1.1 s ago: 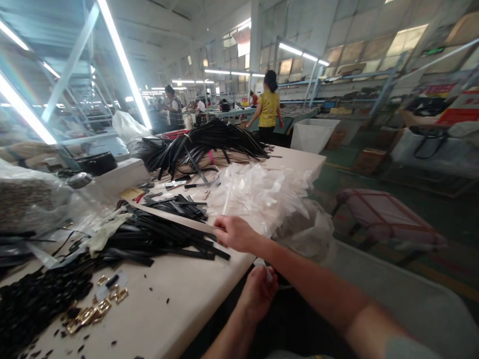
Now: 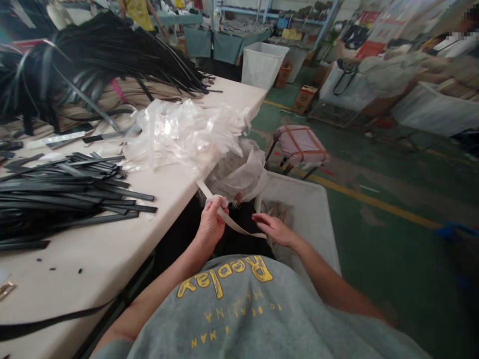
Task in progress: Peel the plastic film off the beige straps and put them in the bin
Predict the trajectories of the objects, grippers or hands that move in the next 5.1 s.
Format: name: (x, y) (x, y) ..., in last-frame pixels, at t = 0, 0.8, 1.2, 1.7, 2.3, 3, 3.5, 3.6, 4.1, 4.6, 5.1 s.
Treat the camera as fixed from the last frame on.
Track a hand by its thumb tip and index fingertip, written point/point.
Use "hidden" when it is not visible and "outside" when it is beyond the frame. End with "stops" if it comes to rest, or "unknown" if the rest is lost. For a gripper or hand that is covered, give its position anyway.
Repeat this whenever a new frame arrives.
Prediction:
beige strap: (238, 228) (247, 215) (244, 216) (239, 219) (238, 211) (232, 210) (242, 211) (239, 211) (235, 212) (234, 212) (241, 215)
clear plastic sleeve: (218, 201) (215, 201) (213, 203) (218, 203) (213, 203) (220, 207) (228, 210) (222, 208) (223, 210) (228, 212) (230, 211)
left hand: (221, 196)/(219, 201) (213, 199)/(216, 201) (216, 201)/(219, 203) (228, 209)/(229, 210) (222, 207)/(223, 207) (230, 211)/(231, 211) (228, 211)/(230, 210) (225, 210)/(227, 210) (236, 211)/(233, 214) stops
right hand: (258, 226)/(252, 220) (268, 227)/(263, 230) (261, 226)/(256, 229) (246, 226)/(238, 214) (244, 213)/(238, 194) (239, 212)/(233, 199) (248, 217)/(240, 210) (250, 214)/(243, 208) (244, 212)/(238, 203) (241, 214)/(235, 206) (247, 227)/(242, 222)

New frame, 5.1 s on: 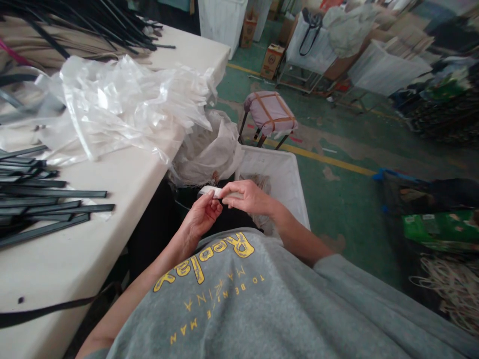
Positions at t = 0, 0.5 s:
beige strap: (217, 192) (238, 189)
clear plastic sleeve: (206, 190) (223, 189)
left hand: (212, 190)/(210, 193) (222, 190)/(225, 189)
right hand: (224, 204)/(218, 199) (234, 192)/(228, 196)

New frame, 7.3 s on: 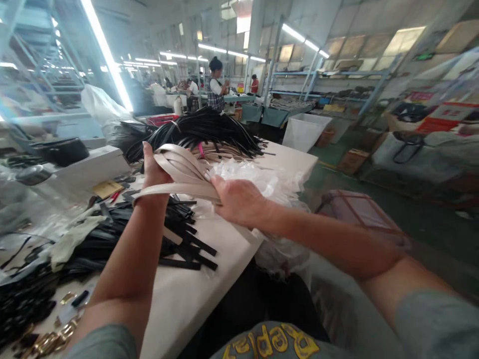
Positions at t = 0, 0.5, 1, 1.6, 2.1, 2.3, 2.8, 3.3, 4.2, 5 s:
large bundle of beige straps: (187, 172) (177, 225) (186, 224) (196, 235) stops
beige strap: hidden hidden hidden (185, 196) (223, 244) (251, 259) (338, 286) (302, 294) (324, 300) (349, 341)
clear plastic sleeve: hidden hidden hidden hidden hidden hidden hidden (276, 224) (278, 241) (275, 262)
left hand: (145, 147)/(183, 149) (150, 210)/(149, 209) unknown
right hand: (214, 203)/(211, 188) (178, 254)/(189, 239) (204, 200)/(205, 201) (196, 198)/(197, 199) (260, 271)/(262, 276) (305, 308)/(306, 316) (340, 294)/(319, 297) (288, 246)/(283, 238) (284, 261)/(284, 265) (339, 340)/outside

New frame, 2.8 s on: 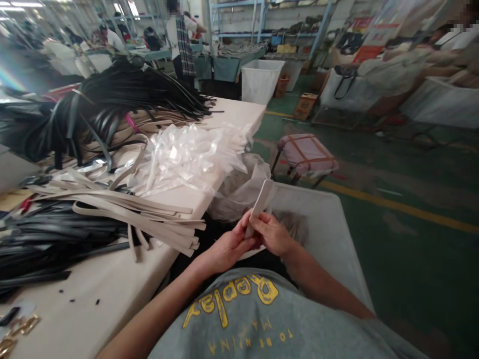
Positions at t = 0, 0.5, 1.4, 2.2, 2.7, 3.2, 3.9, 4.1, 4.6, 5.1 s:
beige strap: (257, 209) (248, 226) (251, 224) (271, 244) (251, 242) (250, 240) (273, 254) (275, 255) (268, 257) (263, 254)
clear plastic sleeve: hidden (220, 178) (209, 191) (221, 210) (225, 212) (226, 214) (240, 243) (240, 240) (239, 254) (236, 257)
right hand: (253, 215)/(245, 223) (232, 194)/(231, 189) (215, 205)/(221, 209) (262, 247)/(274, 270) (244, 249)/(252, 272) (245, 245)/(251, 269) (285, 262)/(276, 245) (286, 264)/(275, 243) (273, 253)/(263, 236) (271, 251)/(260, 238)

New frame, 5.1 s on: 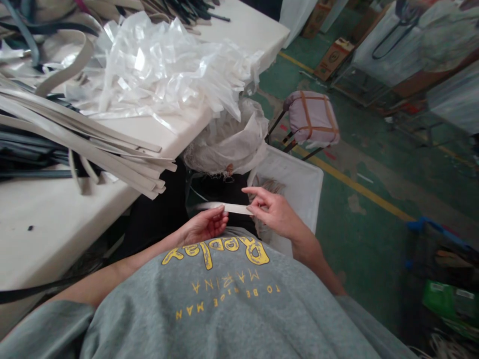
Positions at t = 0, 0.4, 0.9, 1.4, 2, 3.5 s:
beige strap: (236, 208) (235, 200) (228, 188) (231, 188) (239, 196) (270, 187)
clear plastic sleeve: (207, 206) (206, 195) (213, 185) (217, 183) (221, 183) (272, 210)
left hand: (222, 208)/(224, 210) (218, 199)/(220, 200) (220, 189)/(222, 188) (221, 186)/(221, 187) (223, 186)/(224, 186) (278, 184)/(278, 179)
right hand: (245, 207)/(237, 192) (243, 199)/(236, 183) (239, 188)/(233, 173) (240, 189)/(235, 176) (244, 199)/(234, 197) (278, 168)/(261, 172)

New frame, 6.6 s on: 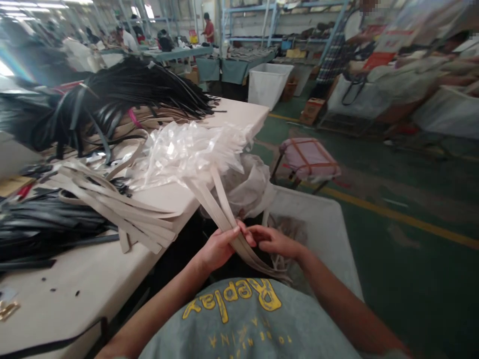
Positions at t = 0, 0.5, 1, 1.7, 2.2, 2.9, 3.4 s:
small bunch of beige straps: (234, 231) (265, 208) (258, 184) (251, 182) (246, 181) (238, 180) (233, 197)
clear plastic sleeve: hidden hidden hidden (226, 183) (225, 189) (224, 197) (225, 218)
left hand: (238, 227)/(243, 232) (253, 238)/(253, 235) (220, 276)/(219, 292) (227, 200)/(227, 201) unknown
right hand: (256, 249)/(244, 238) (259, 204)/(251, 209) (251, 170)/(251, 172) (239, 182)/(240, 187) unknown

